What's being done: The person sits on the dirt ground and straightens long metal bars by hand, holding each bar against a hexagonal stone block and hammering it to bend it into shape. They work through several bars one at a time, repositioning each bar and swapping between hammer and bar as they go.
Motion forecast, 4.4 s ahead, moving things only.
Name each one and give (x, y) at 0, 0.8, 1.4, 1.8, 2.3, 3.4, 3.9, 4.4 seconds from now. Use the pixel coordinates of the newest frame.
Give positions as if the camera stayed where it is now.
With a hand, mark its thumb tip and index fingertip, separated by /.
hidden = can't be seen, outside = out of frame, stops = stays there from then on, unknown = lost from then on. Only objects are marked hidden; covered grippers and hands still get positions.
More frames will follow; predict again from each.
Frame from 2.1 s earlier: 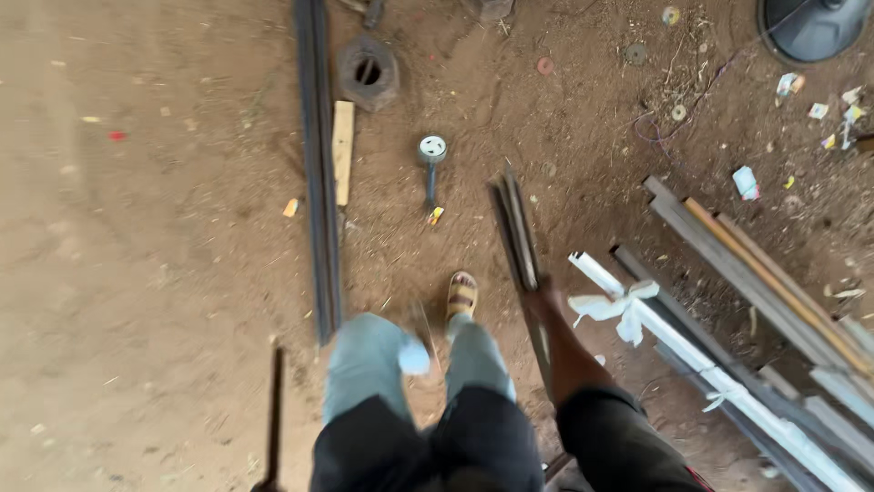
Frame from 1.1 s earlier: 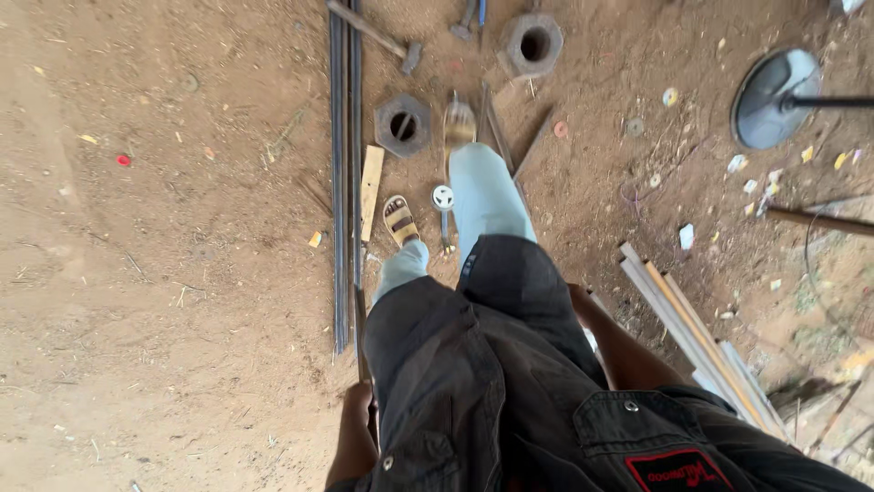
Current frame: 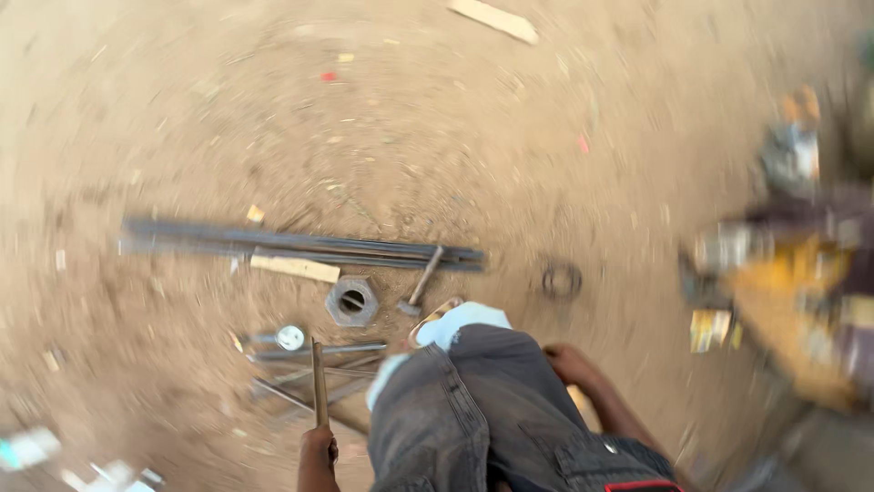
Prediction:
rusty angle-iron bar: (320, 390) (621, 437) (523, 379) (433, 330) (384, 311) (368, 316) (356, 321) (358, 324)
wooden-handled sledgehammer: (423, 282) (423, 282) (423, 282) (433, 284) (402, 258) (422, 212) (425, 226) (437, 233)
left hand: (330, 416)/(334, 429) (654, 438)/(675, 434) (586, 390)/(584, 395) (444, 330)/(439, 330) (392, 310)/(390, 309) (397, 315)/(402, 304) (359, 320)/(365, 313) (370, 318)/(378, 311)
right hand: (537, 354)/(540, 352) (664, 238)/(663, 240) (574, 275)/(561, 273) (456, 278)/(433, 272) (415, 245)/(411, 245) (432, 224)/(431, 213) (427, 238)/(438, 234) (378, 218)/(372, 212)

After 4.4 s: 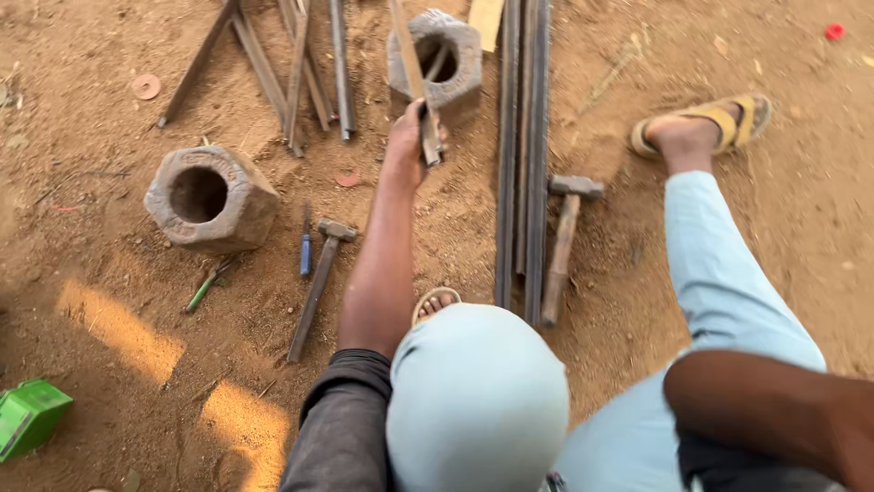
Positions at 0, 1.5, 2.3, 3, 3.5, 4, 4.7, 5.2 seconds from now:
rusty angle-iron bar: (412, 71) (457, 47) (449, 46) (438, 25) (435, 80) (444, 78) (433, 109) (437, 88)
wooden-handled sledgehammer: (563, 243) (563, 243) (580, 238) (572, 243) (575, 238) (542, 65) (516, 19) (503, 24)
left hand: (423, 100)/(436, 116) (452, 39)/(471, 56) (444, 42)/(461, 61) (429, 20)/(455, 36) (427, 122)/(439, 138) (438, 153)/(448, 164) (419, 210)/(431, 223) (432, 173)/(441, 180)
right hand: (668, 78)/(682, 63) (726, 331)/(731, 321) (570, 230)/(567, 237) (571, 231)/(557, 236) (568, 244)/(561, 250) (510, 101)/(518, 95) (491, 60)/(499, 50) (497, 32)/(496, 45)

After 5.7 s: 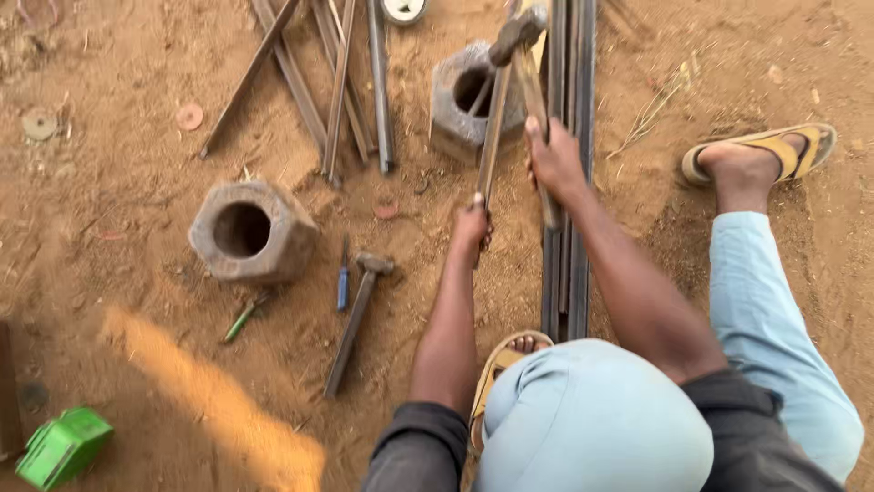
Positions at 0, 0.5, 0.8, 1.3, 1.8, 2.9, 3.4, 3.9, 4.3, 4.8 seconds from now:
rusty angle-iron bar: (493, 134) (489, 115) (502, 78) (488, 65) (494, 88) (491, 99) (470, 154) (462, 175) stops
wooden-handled sledgehammer: (534, 102) (569, 165) (543, 209) (538, 212) (539, 217) (548, 229) (591, 84) (549, 62) (526, 71) (508, 75)
left hand: (481, 202)/(492, 217) (480, 165)/(500, 173) (496, 85)/(516, 102) (501, 70)/(510, 84) (476, 89)/(516, 92) (485, 135)/(491, 153) (459, 257)/(464, 272) (451, 276)/(454, 296) (453, 270)/(457, 288) (456, 256)/(455, 276)
right hand: (527, 119)/(522, 134) (560, 173)/(556, 183) (533, 219)/(545, 227) (533, 228)/(547, 235) (532, 234)/(547, 241) (541, 245)/(543, 259) (560, 117)/(566, 99) (538, 39)/(528, 41) (511, 59)/(509, 70) (511, 90)/(509, 95)

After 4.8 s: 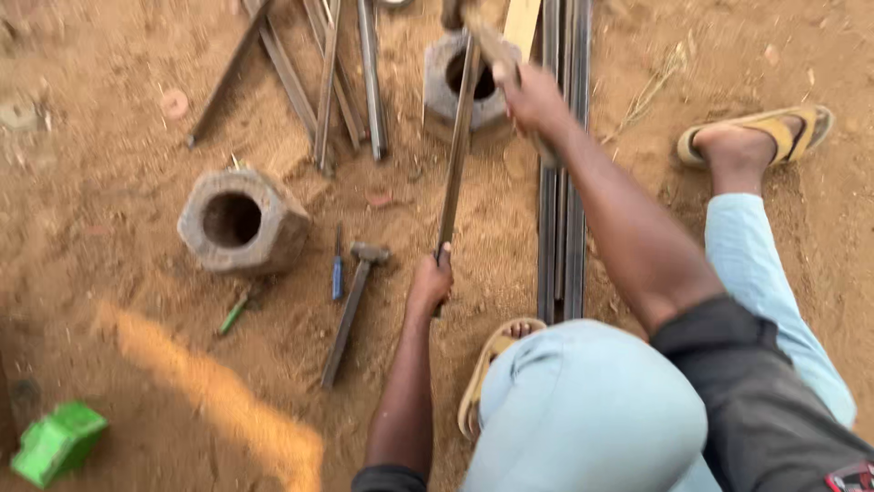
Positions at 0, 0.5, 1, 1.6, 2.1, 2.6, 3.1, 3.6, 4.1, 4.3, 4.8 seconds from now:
rusty angle-iron bar: (456, 161) (478, 89) (484, 48) (464, 78) (472, 106) (469, 94) (472, 108) (456, 143) (426, 252) (424, 272) (424, 272)
wooden-handled sledgehammer: (500, 61) (523, 121) (507, 143) (522, 140) (616, 55) (520, 52) (541, 50) (508, 77) (557, 234) (558, 235) (565, 252)
rusty angle-iron bar: (328, 71) (328, 71) (328, 71) (328, 71) (328, 71) (328, 71) (328, 71) (328, 71) (328, 71) (328, 71) (353, 94)
left hand: (448, 247)/(448, 266) (466, 107)/(490, 123) (470, 41)/(501, 50) (453, 96)/(475, 110) (466, 167)/(465, 178) (465, 170)/(467, 187) (455, 199)/(454, 217) (444, 239)/(441, 261) (401, 323)/(382, 318) (351, 195)/(339, 197) (360, 102)/(338, 109)
right hand: (503, 77)/(501, 82) (518, 137)/(519, 153) (498, 146)/(503, 164) (520, 159)/(518, 170) (587, 81)/(598, 47) (519, 66)/(531, 54) (532, 77)/(536, 87) (509, 107)/(511, 112) (554, 250)/(554, 267) (556, 254)/(558, 269) (564, 267)/(564, 280)

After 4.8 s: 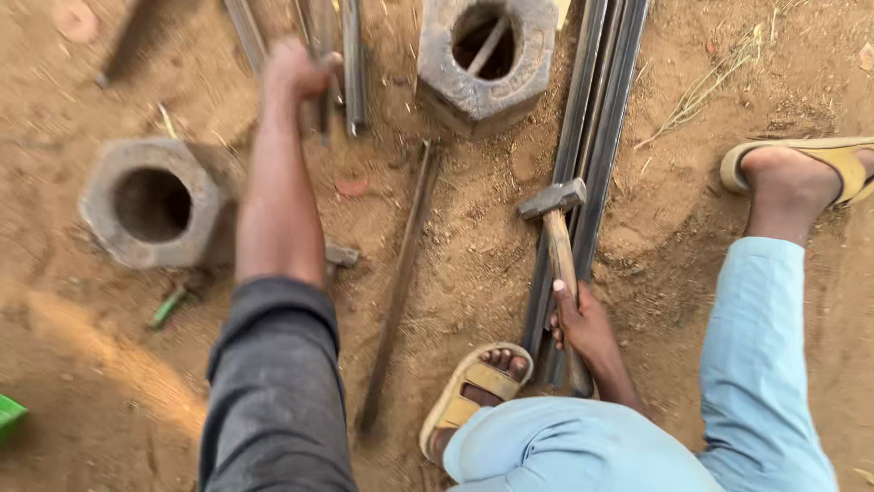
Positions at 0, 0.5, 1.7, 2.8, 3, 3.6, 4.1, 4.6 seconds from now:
wooden-handled sledgehammer: (563, 267) (553, 253) (646, 306) (537, 255) (540, 260) (541, 260) (541, 260) (550, 246)
rusty angle-iron bar: (322, 48) (435, 24) (521, 98) (557, 27) (554, 21) (556, 13) (536, 11) (479, 91)
left hand: (337, 46)/(309, 50) (419, 18)/(435, 20) (417, 13)/outside (513, 2)/(540, 14) outside/(535, 1) outside outside (451, 140)/(458, 136)
right hand: (558, 286)/(555, 297) (548, 275)/(544, 288) (643, 313)/(632, 321) (528, 270)/(535, 273) (534, 273)/(534, 276) (533, 279)/(538, 275) (531, 277)/(530, 281) (541, 283)/(541, 283)

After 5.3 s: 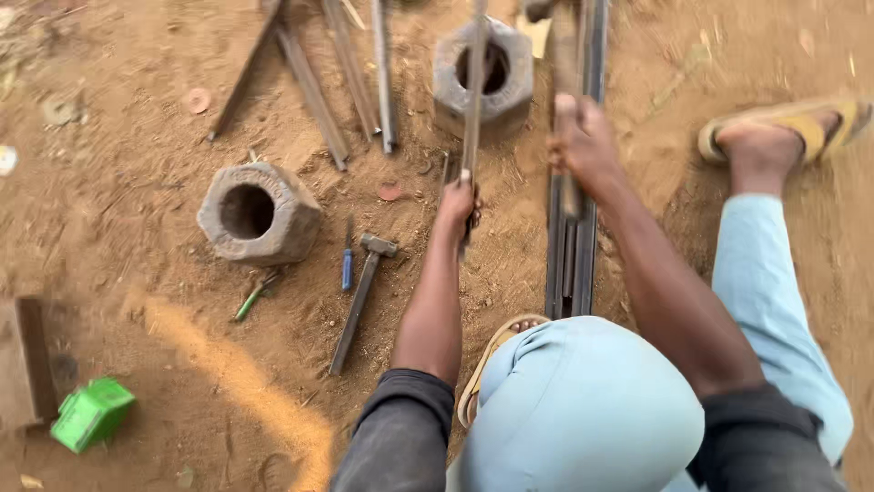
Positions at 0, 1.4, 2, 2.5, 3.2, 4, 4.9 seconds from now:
wooden-handled sledgehammer: (565, 82) (520, 100) (573, 70) (537, 223) (537, 223) (540, 222) (548, 227)
rusty angle-iron bar: (474, 102) (476, 162) (476, 147) (491, 72) (470, 36) (492, 59) (486, 80)
left hand: (472, 178)/(483, 193) (463, 247)/(467, 267) (466, 238)/(476, 256) (482, 76)/(506, 89) (479, 7)/(499, 29) (441, 38)/(499, 32) (485, 117)/(494, 136)
right hand: (558, 106)/(549, 115) (521, 121)/(525, 121) (569, 77)/(560, 98) (530, 230)/(539, 237) (532, 236)/(543, 244) (535, 236)/(544, 243) (542, 237)/(543, 249)

